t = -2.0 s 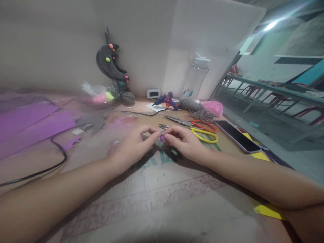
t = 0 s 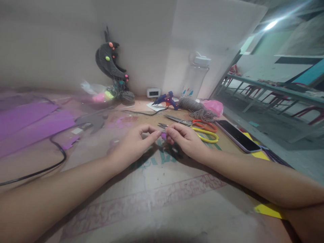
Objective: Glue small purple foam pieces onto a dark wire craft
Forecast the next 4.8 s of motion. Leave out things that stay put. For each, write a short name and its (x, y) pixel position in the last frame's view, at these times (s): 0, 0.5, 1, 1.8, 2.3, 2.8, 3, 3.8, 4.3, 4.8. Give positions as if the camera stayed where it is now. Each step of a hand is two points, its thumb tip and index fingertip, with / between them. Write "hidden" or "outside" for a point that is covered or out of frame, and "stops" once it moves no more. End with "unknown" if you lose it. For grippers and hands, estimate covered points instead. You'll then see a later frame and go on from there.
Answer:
right hand: (166, 131)/(166, 138) (165, 134)/(167, 139) (165, 133)/(165, 137) (165, 132)/(165, 137) (163, 136)/(164, 141) (163, 136)/(164, 137) (166, 131)/(167, 129) (167, 131)/(167, 130) (166, 132)/(168, 134) (164, 134)/(165, 136)

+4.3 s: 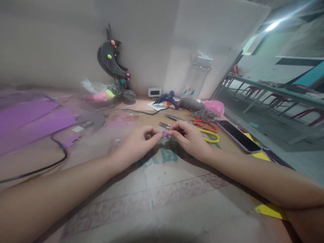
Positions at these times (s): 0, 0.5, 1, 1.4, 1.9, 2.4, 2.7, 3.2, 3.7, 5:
left hand: (164, 134)/(160, 142) (165, 135)/(161, 143) (165, 140)/(166, 138) (165, 140)/(165, 142) (166, 142)/(167, 140) (148, 120)/(151, 128) (158, 126)/(156, 133) (166, 138)/(165, 135) (164, 137)/(163, 143) (165, 136)/(164, 143)

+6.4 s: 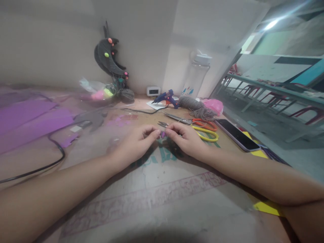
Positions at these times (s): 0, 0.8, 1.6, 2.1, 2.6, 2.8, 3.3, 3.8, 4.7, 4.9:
small purple foam piece on dark wire: (163, 134) (163, 135) (164, 133) (164, 133) (164, 134) (165, 137) (162, 133) (161, 132) (158, 127) (158, 127)
pink-handled thread snips: (163, 124) (163, 124) (163, 124) (163, 124) (163, 124) (163, 124) (167, 126) (174, 117) (162, 134) (163, 134)
left hand: (162, 131)/(163, 140) (163, 132)/(163, 137) (163, 133)/(164, 137) (164, 137)/(164, 142) (163, 132)/(164, 137) (164, 134)/(163, 139) (160, 129)/(157, 137) (158, 128)/(153, 137) (154, 123)/(150, 133) (155, 124)/(151, 133)
right hand: (166, 131)/(166, 136) (164, 133)/(165, 138) (165, 133)/(165, 134) (165, 131)/(165, 134) (164, 133)/(166, 136) (166, 130)/(164, 132) (172, 125)/(170, 122) (182, 114)/(176, 114) (166, 135)/(163, 142) (166, 134)/(162, 142)

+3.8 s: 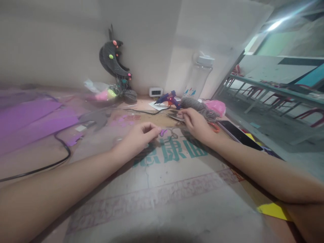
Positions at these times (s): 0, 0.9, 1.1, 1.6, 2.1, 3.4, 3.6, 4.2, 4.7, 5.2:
small purple foam piece on dark wire: (164, 132) (160, 128) (161, 128) (161, 128) (162, 128) (161, 129) (161, 133) (165, 135) (160, 138) (160, 138)
pink-handled thread snips: (176, 117) (165, 135) (166, 134) (166, 134) (165, 136) (166, 136) (171, 132) (170, 130) (171, 130) (164, 156)
left hand: (161, 129)/(156, 137) (157, 124)/(153, 133) (158, 124)/(154, 133) (159, 124)/(155, 132) (158, 125)/(155, 133) (158, 126)/(156, 133) (159, 129)/(156, 137) (164, 132)/(164, 132) (156, 123)/(157, 127) (156, 135)/(161, 132)
right hand: (185, 115)/(179, 115) (169, 135)/(166, 143) (168, 135)/(165, 142) (169, 134)/(166, 142) (167, 137)/(165, 143) (168, 136)/(166, 143) (175, 128)/(168, 140) (173, 128)/(168, 139) (173, 127)/(166, 138) (170, 151)/(163, 147)

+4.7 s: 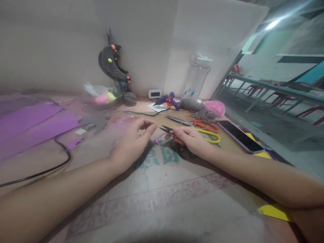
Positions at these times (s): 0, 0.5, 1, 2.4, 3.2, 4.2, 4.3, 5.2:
small purple foam piece on dark wire: (158, 140) (158, 140) (158, 140) (170, 134) (171, 132) (169, 141) (169, 142) (166, 139)
pink-handled thread snips: (170, 132) (164, 157) (168, 154) stops
left hand: (155, 125)/(156, 128) (156, 136)/(160, 133) (158, 141)/(162, 133) (160, 136)/(163, 135) (169, 151)/(172, 149) (166, 139)/(166, 148) (166, 140)/(166, 148) (166, 138)/(164, 145)
right hand: (172, 128)/(165, 139) (169, 152)/(163, 148) (168, 136)/(166, 137) (174, 128)/(173, 130) (176, 126)/(174, 128) (171, 135)/(165, 132) (170, 136)/(164, 134) (167, 140)/(167, 141)

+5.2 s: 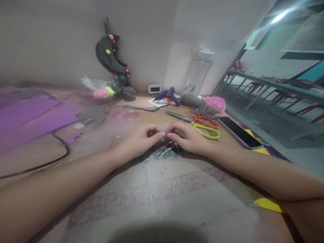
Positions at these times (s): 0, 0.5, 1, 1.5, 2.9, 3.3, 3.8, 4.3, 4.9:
small purple foam piece on dark wire: (166, 134) (166, 133) (165, 133) (166, 134) (165, 131) (164, 133) (164, 131) (163, 127) (164, 127)
left hand: (166, 133)/(163, 140) (165, 136)/(165, 140) (164, 136)/(163, 141) (165, 137)/(164, 142) (164, 135)/(162, 139) (167, 137)/(164, 138) (164, 135)/(162, 139) (162, 130)/(160, 134) (163, 130)/(161, 134)

